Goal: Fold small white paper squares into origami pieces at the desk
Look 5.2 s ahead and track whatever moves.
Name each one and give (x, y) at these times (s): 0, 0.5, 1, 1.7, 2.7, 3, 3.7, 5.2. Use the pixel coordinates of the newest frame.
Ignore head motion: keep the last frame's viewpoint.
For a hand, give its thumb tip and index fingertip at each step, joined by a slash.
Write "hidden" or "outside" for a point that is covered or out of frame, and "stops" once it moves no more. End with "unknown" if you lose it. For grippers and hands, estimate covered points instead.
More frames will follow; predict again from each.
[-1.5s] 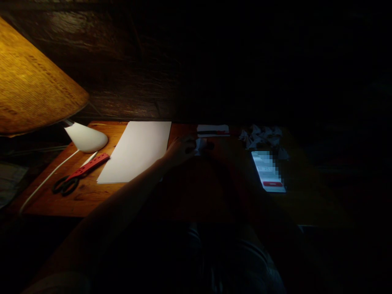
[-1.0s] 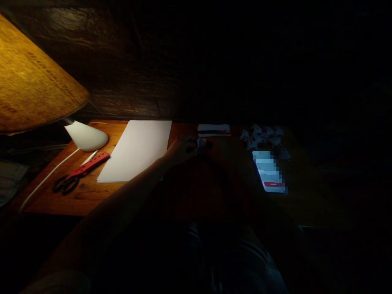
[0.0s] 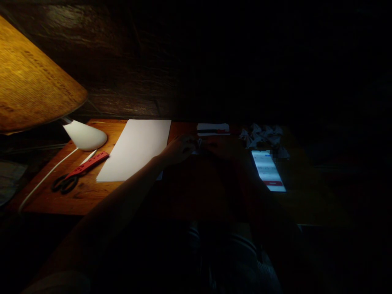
left hand: (193, 149)/(195, 154) (194, 148)/(195, 152) (194, 149)/(195, 151) (194, 150)/(195, 150) (195, 151)/(196, 149) (194, 151)/(197, 149) (195, 152)/(197, 152) (193, 153)/(200, 144)

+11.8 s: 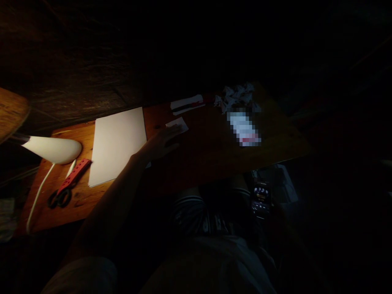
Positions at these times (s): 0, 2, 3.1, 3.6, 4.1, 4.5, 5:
left hand: (179, 145)/(184, 130) (179, 145)/(183, 130) (179, 146)/(184, 131) (179, 146)/(183, 131) (172, 138)/(185, 133) stops
right hand: (262, 208)/(264, 195) (251, 203)/(252, 194) unknown

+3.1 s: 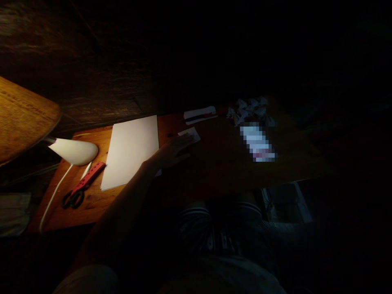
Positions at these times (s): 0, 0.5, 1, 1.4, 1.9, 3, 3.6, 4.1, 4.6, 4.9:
small white paper square: (190, 136) (190, 136) (190, 136) (187, 134) (186, 137) (187, 138) (188, 135) (187, 130) (186, 129) (189, 129)
left hand: (189, 155)/(195, 140) (189, 155)/(195, 141) (183, 147)/(196, 142) (183, 147)/(194, 144) (184, 147)/(195, 144) (183, 148)/(194, 144) (187, 145)/(185, 139) (183, 143)/(188, 137) (184, 142)/(189, 140) (182, 140)/(183, 127)

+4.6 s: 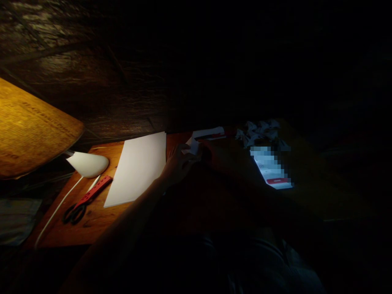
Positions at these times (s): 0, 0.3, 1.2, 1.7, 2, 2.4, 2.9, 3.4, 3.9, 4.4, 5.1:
left hand: (191, 161)/(196, 159) (188, 159)/(191, 146) (198, 149)/(196, 153) (196, 147)/(194, 153) (198, 147)/(194, 153) (197, 147)/(194, 154) (197, 148)/(194, 154) (198, 149)/(196, 153) (198, 153)/(195, 152) (195, 154)/(193, 150) (196, 150)/(195, 151)
right hand: (201, 161)/(196, 142) (200, 155)/(200, 152) (194, 155)/(196, 155) (197, 156)/(204, 148) (198, 154)/(202, 151) (199, 153)/(201, 151) (200, 151)/(202, 152) (198, 149)/(204, 146) (194, 154)/(199, 157) (194, 156)/(196, 157) (197, 152)/(200, 155)

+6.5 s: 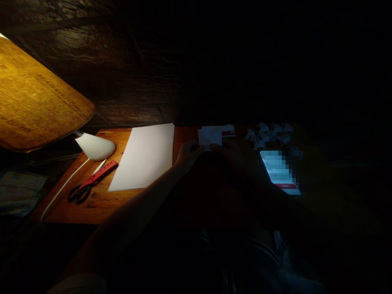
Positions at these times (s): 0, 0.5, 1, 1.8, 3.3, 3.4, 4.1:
small white paper square: (210, 138) (215, 141) (215, 140) (205, 140) (203, 144) (203, 143) (200, 137)
left hand: (206, 146)/(201, 150) (208, 147)/(202, 154) (208, 149)/(201, 153) (206, 148)/(204, 146) (205, 146)/(202, 141) (205, 145)/(202, 142) (208, 147)/(204, 147)
right hand: (208, 142)/(208, 143) (210, 140)/(212, 144) (210, 140)/(211, 146) (204, 145)/(209, 151) (205, 146)/(211, 152) (206, 144)/(211, 150) (206, 151)/(206, 146)

